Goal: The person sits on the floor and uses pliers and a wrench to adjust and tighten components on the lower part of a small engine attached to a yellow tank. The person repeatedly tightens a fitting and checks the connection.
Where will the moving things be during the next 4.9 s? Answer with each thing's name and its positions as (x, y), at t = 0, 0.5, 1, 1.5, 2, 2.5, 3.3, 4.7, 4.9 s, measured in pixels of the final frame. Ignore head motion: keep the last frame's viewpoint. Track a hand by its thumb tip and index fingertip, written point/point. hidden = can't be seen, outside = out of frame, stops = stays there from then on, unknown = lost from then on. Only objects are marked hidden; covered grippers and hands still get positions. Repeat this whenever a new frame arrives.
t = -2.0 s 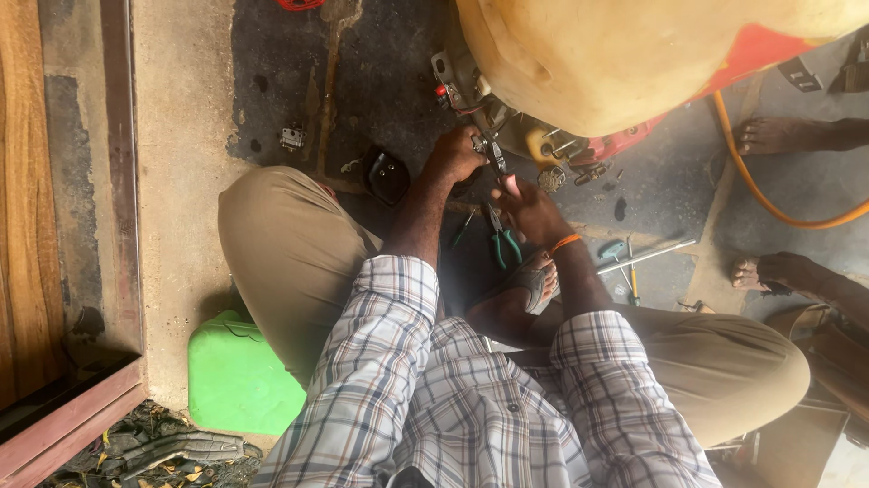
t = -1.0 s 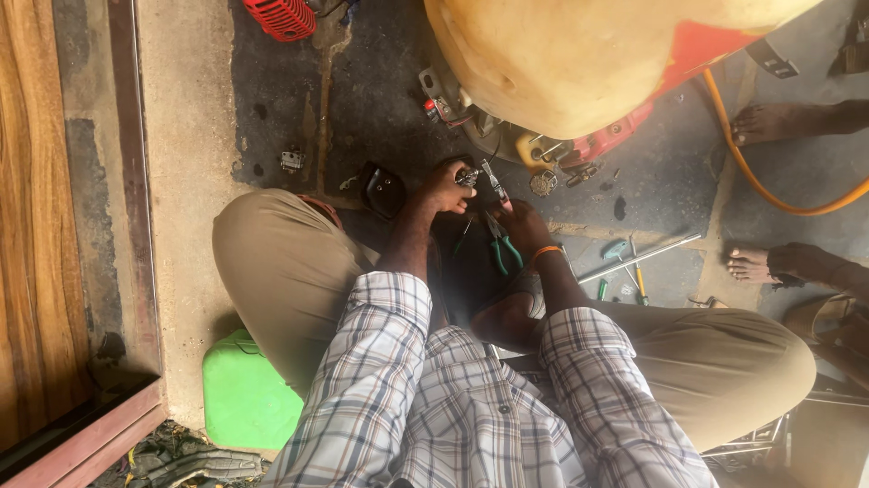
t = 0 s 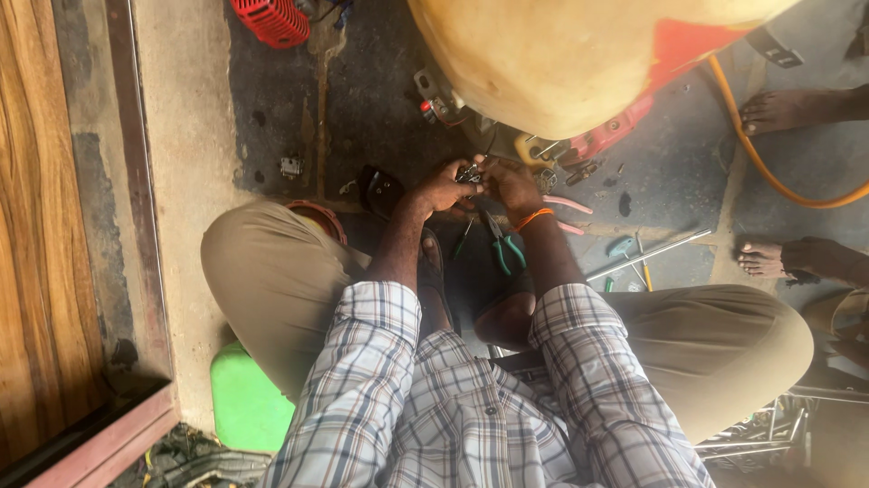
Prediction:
small metal carburetor: (468, 174) (469, 174) (469, 174) (471, 174) (469, 173) (472, 174) (477, 167) (484, 167) (486, 170)
right hand: (483, 159)/(484, 172) (490, 157)/(478, 160) (487, 164)/(479, 163) (483, 157)/(485, 169) (489, 158)/(479, 161) (486, 162)/(477, 162) (498, 154)/(485, 154) (498, 150)/(483, 155) (494, 146)/(484, 146)

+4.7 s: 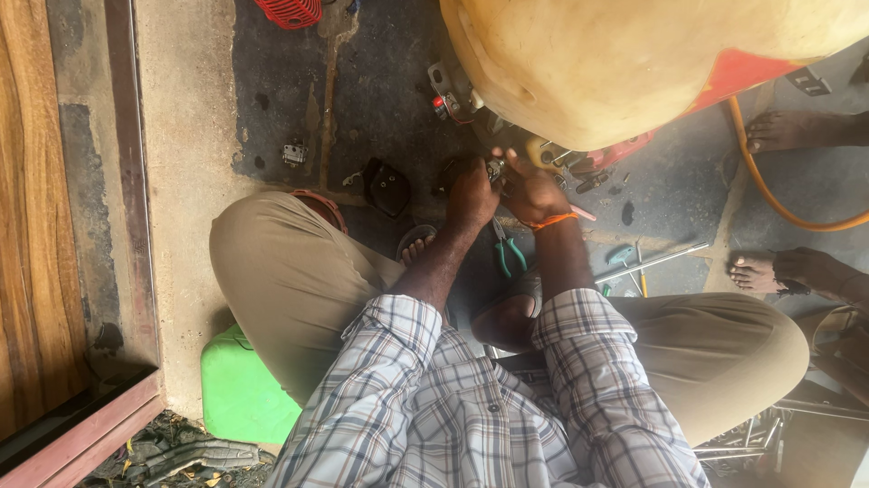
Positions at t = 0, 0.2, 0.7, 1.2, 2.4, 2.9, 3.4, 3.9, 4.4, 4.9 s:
right hand: (512, 153)/(496, 157) (508, 149)/(497, 147) (510, 156)/(495, 157) (520, 147)/(504, 153) (510, 155)/(495, 157) (510, 179)/(498, 174) (519, 184)/(510, 175) (451, 250)/(446, 240) (525, 192)/(524, 184) (520, 187)/(511, 173)

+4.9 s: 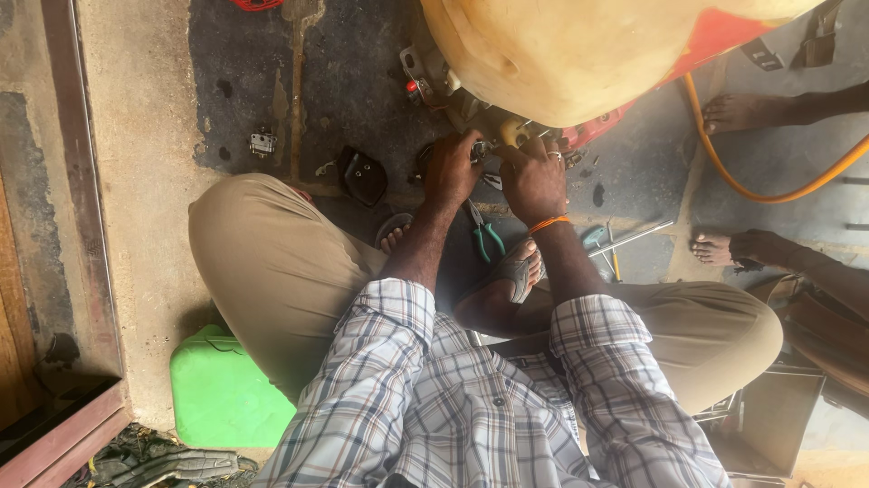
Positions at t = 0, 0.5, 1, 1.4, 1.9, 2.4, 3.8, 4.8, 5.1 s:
right hand: (506, 164)/(496, 149) (500, 157)/(499, 149) (496, 153)/(494, 147) (488, 154)/(486, 142) (483, 151)/(483, 148) (481, 154)/(479, 141) (480, 152)/(481, 148) (491, 143)/(495, 136) (494, 168)/(491, 164)

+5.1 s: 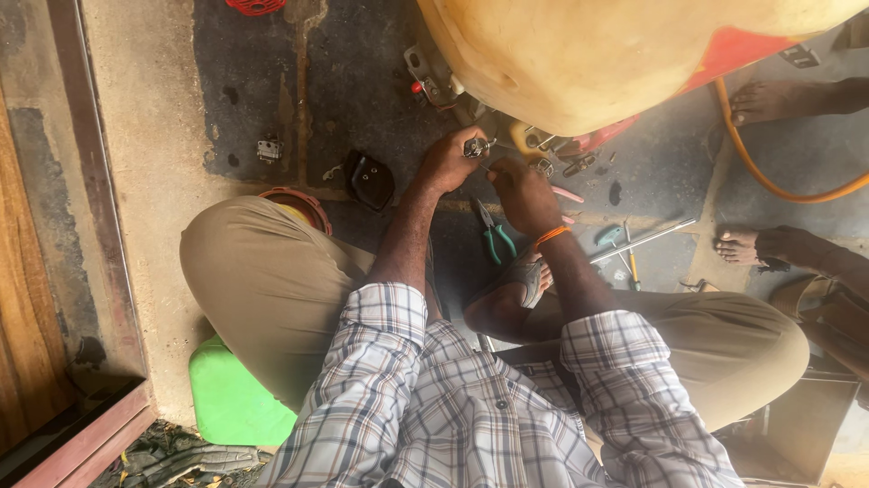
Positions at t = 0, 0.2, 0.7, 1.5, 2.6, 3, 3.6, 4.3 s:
small metal carburetor: (477, 148) (481, 147) (503, 142) (506, 139) (519, 153) (520, 154) (532, 146) (517, 158)
small green-handled screwdriver: (494, 165) (491, 161) (510, 156) (519, 151) hidden hidden hidden (536, 179)
left hand: (484, 159)/(485, 147) (487, 160)/(490, 149) (506, 153)/(507, 131) (500, 129)/(506, 125) (507, 133)/(506, 137) (513, 127)/(506, 136) (527, 127)/(525, 128) (510, 133)/(513, 139)
right hand: (495, 174)/(493, 169) (492, 170)/(493, 167) (511, 161)/(513, 166) (526, 155)/(523, 148) (538, 161)/(529, 151) (537, 162)/(531, 151) (519, 202)/(526, 197) (546, 185)/(541, 186)

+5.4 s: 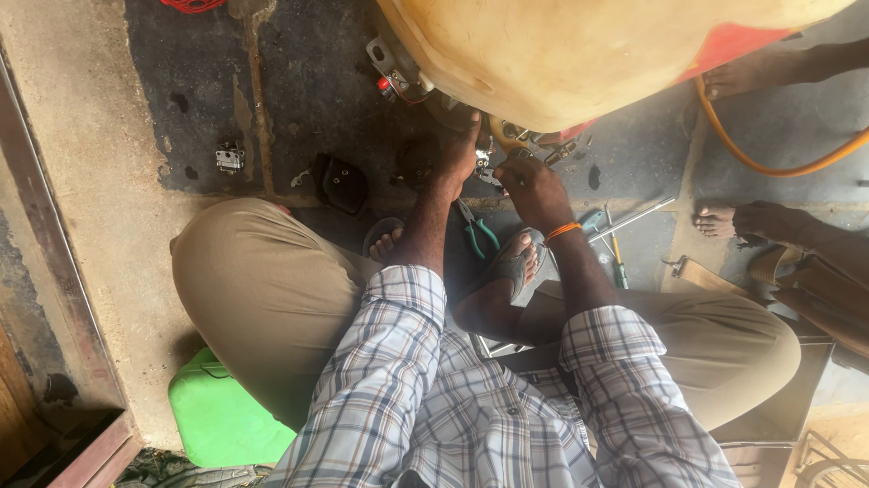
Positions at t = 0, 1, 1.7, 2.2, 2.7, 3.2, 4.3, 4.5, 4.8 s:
small metal carburetor: (482, 159) (484, 155) (483, 170) (495, 178) (496, 171) (505, 165) (500, 153) (502, 159) (498, 160)
small green-handled screwdriver: (500, 172) (494, 164) (468, 215) (444, 222) (420, 228) stops
left hand: (472, 113)/(466, 121) (474, 114)/(477, 126) (481, 142)/(498, 162) (486, 161)/(494, 158) (365, 79)/(374, 100) (390, 72)/(370, 75) (358, 66)/(361, 74) (358, 74)/(367, 79) (357, 78)/(368, 85)
right hand: (497, 174)/(502, 175) (482, 165)/(493, 177) (477, 221)/(472, 217) (479, 187)/(490, 175) (472, 185)/(499, 168) (481, 181)/(503, 168) (475, 172)/(494, 168) (478, 170)/(498, 163) (479, 171)/(496, 155)

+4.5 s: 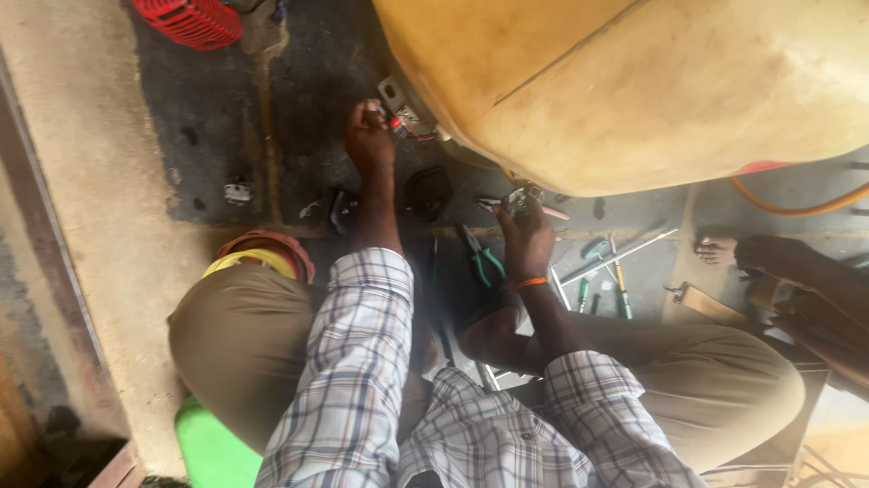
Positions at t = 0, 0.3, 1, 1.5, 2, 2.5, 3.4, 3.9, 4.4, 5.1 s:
left hand: (371, 108)/(379, 111) (367, 106)/(378, 113) (369, 107)/(376, 115) (373, 109)/(374, 106) (398, 106)/(380, 101) (364, 97)/(370, 114) (376, 116)/(376, 111) (374, 122)/(375, 110) (376, 115)/(369, 104) (483, 160)/(482, 167)
right hand: (496, 212)/(515, 203) (499, 216)/(514, 197) (499, 207)/(509, 191) (493, 212)/(510, 186) (492, 215)/(507, 189) (491, 212)/(506, 188) (488, 212)/(503, 186) (489, 212)/(507, 181) (489, 210)/(507, 182) (490, 217)/(512, 187)

